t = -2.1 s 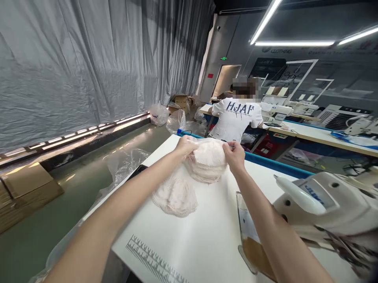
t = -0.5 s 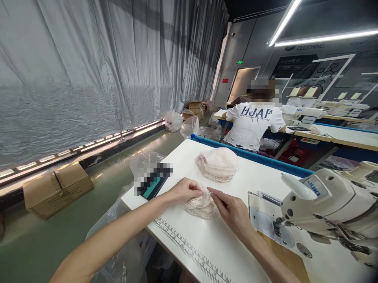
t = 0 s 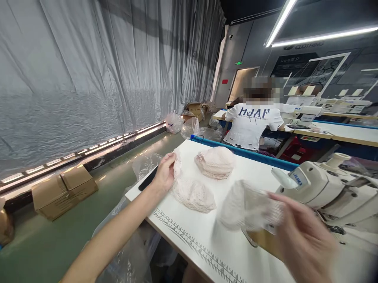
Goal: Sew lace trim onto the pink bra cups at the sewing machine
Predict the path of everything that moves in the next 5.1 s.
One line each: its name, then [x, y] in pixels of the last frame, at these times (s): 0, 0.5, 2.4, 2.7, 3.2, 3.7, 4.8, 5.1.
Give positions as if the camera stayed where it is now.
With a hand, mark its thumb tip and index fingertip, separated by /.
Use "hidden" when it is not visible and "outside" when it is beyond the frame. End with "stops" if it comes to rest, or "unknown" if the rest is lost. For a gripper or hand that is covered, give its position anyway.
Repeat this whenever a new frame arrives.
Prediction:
pale pink lace piece: [178, 167] [263, 255] [270, 250] stops
pale pink lace piece: [250, 235] outside outside outside stops
left hand: [180, 154]/[178, 157] [266, 262]/[268, 264] outside [368, 259]/[354, 249] [352, 254]/[353, 259] [361, 255]/[352, 250] outside unknown

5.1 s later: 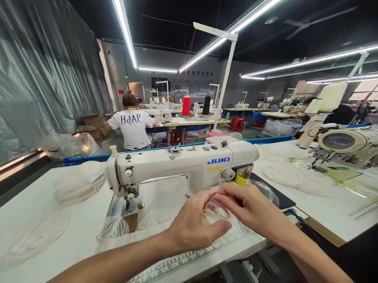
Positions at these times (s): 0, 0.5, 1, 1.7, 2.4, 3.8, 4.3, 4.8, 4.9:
sheer white mesh fabric: [221, 216] [177, 277] [125, 265] [151, 239] [174, 214] outside outside outside outside
left hand: [229, 225]/[225, 199] [163, 263]/[176, 259] [86, 270]/[95, 274] [97, 224]/[109, 214] [166, 224]/[168, 196] outside outside outside [143, 282]/[149, 279]
right hand: [216, 194]/[221, 208] [183, 227]/[196, 242] outside [172, 178]/[173, 174] [160, 211]/[167, 222] outside outside outside outside

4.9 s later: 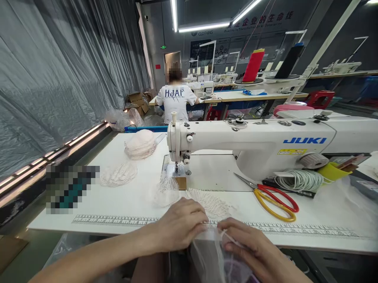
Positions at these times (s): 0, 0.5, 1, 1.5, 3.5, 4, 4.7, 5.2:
pale pink lace piece: [211, 203] [195, 197] [200, 196] [204, 202] hidden hidden hidden hidden
pile of pink lace pieces: [119, 173] [119, 173] [119, 173] [119, 173] [123, 179] [128, 172] [126, 173] [123, 174]
sheer white mesh fabric: [213, 253] [215, 207] [223, 206] [222, 215] [152, 192] stops
left hand: [205, 229]/[209, 229] [191, 224]/[200, 216] [194, 232]/[195, 223] [194, 233]/[192, 220] [130, 180]/[132, 176] [124, 174]/[126, 177] [122, 172]/[124, 176] [123, 170]/[126, 171]
right hand: [224, 241]/[227, 255] [238, 194]/[229, 185] [230, 186]/[227, 192] [213, 193]/[223, 206] unknown

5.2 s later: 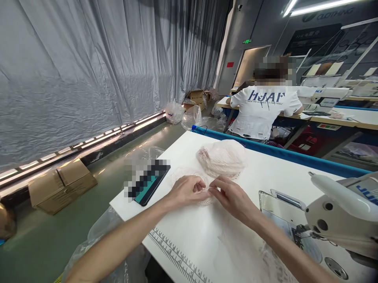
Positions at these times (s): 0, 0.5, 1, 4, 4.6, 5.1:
right hand: [214, 187]/[212, 192] [213, 197]/[208, 199] [212, 195]/[207, 196] unknown

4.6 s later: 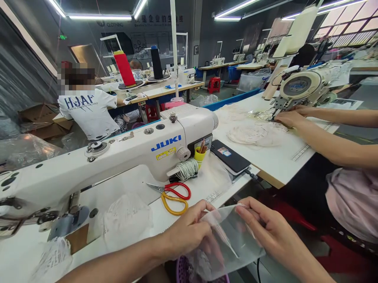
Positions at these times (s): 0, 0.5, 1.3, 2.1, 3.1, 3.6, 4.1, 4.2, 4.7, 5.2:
bunch of sheer white mesh: [224, 244] [223, 234] [201, 222] [206, 261] [204, 259] [207, 230] [195, 221] [195, 221] [193, 226] [195, 229]
sheer white mesh piece: [214, 177] [214, 177] [214, 177] [214, 177] [214, 177] [214, 177] [220, 168] [221, 169] [215, 171] [234, 173]
left hand: [220, 230]/[219, 218] [210, 220]/[213, 224] [203, 222]/[200, 230] [217, 218]/[211, 193] [203, 225]/[199, 232] [203, 222]/[194, 231] [204, 220]/[198, 225] [205, 219]/[200, 224] [202, 226]/[198, 225] [195, 224]/[194, 218]
right hand: [236, 207]/[240, 222] [232, 215]/[244, 232] [221, 160]/[223, 166] [217, 212]/[228, 227] [213, 223]/[222, 241] [225, 179]/[226, 183] [214, 151]/[216, 148] [215, 151]/[217, 148] [208, 156]/[208, 154] [233, 151]/[228, 154]

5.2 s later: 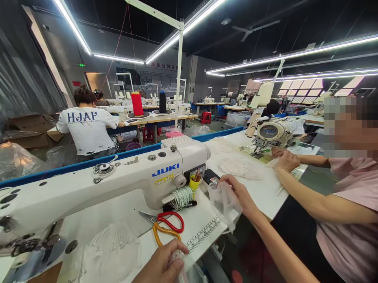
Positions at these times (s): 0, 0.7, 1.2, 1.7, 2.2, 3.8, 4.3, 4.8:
bunch of sheer white mesh: [188, 269] outside outside outside outside outside outside outside
sheer white mesh piece: [225, 204] outside hidden hidden hidden hidden hidden hidden
left hand: [188, 262]/[187, 256] [175, 257]/outside outside outside outside outside outside outside
right hand: [224, 182]/[219, 185] [173, 278]/outside outside outside unknown

